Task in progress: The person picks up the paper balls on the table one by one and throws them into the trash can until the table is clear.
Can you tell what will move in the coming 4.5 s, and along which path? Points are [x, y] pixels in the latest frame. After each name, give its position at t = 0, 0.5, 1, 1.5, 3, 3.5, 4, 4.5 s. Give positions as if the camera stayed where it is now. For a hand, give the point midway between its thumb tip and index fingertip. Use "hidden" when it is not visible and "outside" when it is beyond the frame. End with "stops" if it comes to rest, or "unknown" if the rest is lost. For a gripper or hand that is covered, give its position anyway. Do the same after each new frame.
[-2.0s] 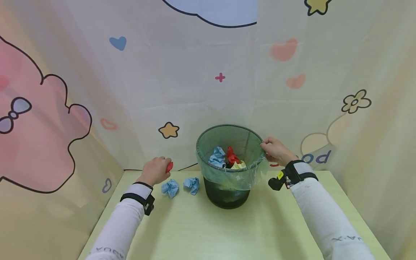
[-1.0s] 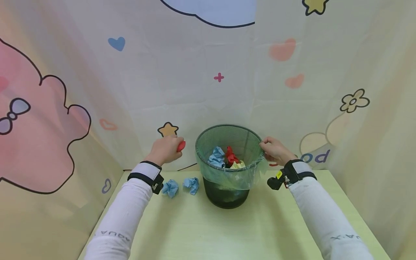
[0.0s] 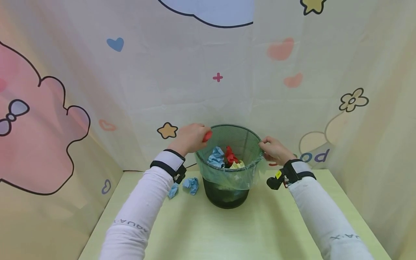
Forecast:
red crumpled paper ball: [207, 136] [219, 136] [224, 137] [224, 140] [232, 163] stops
left hand: [210, 139] [221, 138] [226, 140] [228, 141] [217, 140] [196, 143] [186, 154] [186, 166]

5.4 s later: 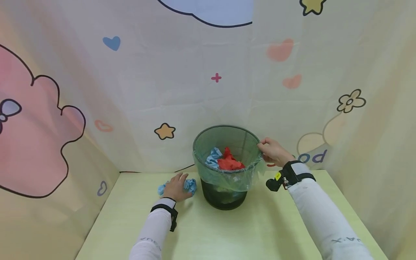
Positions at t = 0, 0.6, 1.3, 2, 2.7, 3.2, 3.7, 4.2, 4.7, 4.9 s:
blue crumpled paper ball: [190, 186] [193, 188] [192, 196] [191, 202] [186, 188] [181, 174] [179, 161] [181, 149] [186, 141] [189, 137]
left hand: [194, 180] [200, 185] [198, 195] [195, 199] [190, 186] [186, 173] [184, 162] [186, 150] [192, 141] [195, 139]

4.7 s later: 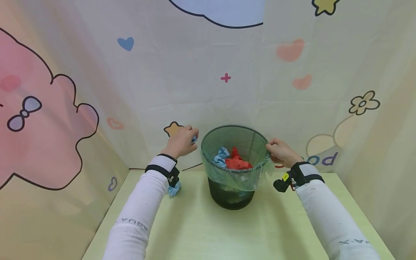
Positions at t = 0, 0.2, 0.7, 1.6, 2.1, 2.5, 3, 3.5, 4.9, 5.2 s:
blue crumpled paper ball: [194, 139] [198, 136] [212, 135] [223, 142] [220, 154] stops
left hand: [200, 140] [204, 138] [217, 137] [228, 144] [230, 142] [215, 137] [196, 146] [189, 165] [187, 188] [189, 190]

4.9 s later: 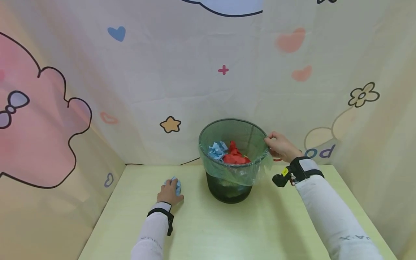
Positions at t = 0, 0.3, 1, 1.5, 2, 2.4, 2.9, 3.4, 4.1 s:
blue crumpled paper ball: [177, 186] [180, 188] [182, 192] [181, 189] [177, 174] [181, 161] [185, 144] [200, 133] [221, 126]
left hand: [185, 183] [187, 185] [187, 187] [186, 185] [183, 171] [187, 159] [189, 145] [204, 134] [224, 128]

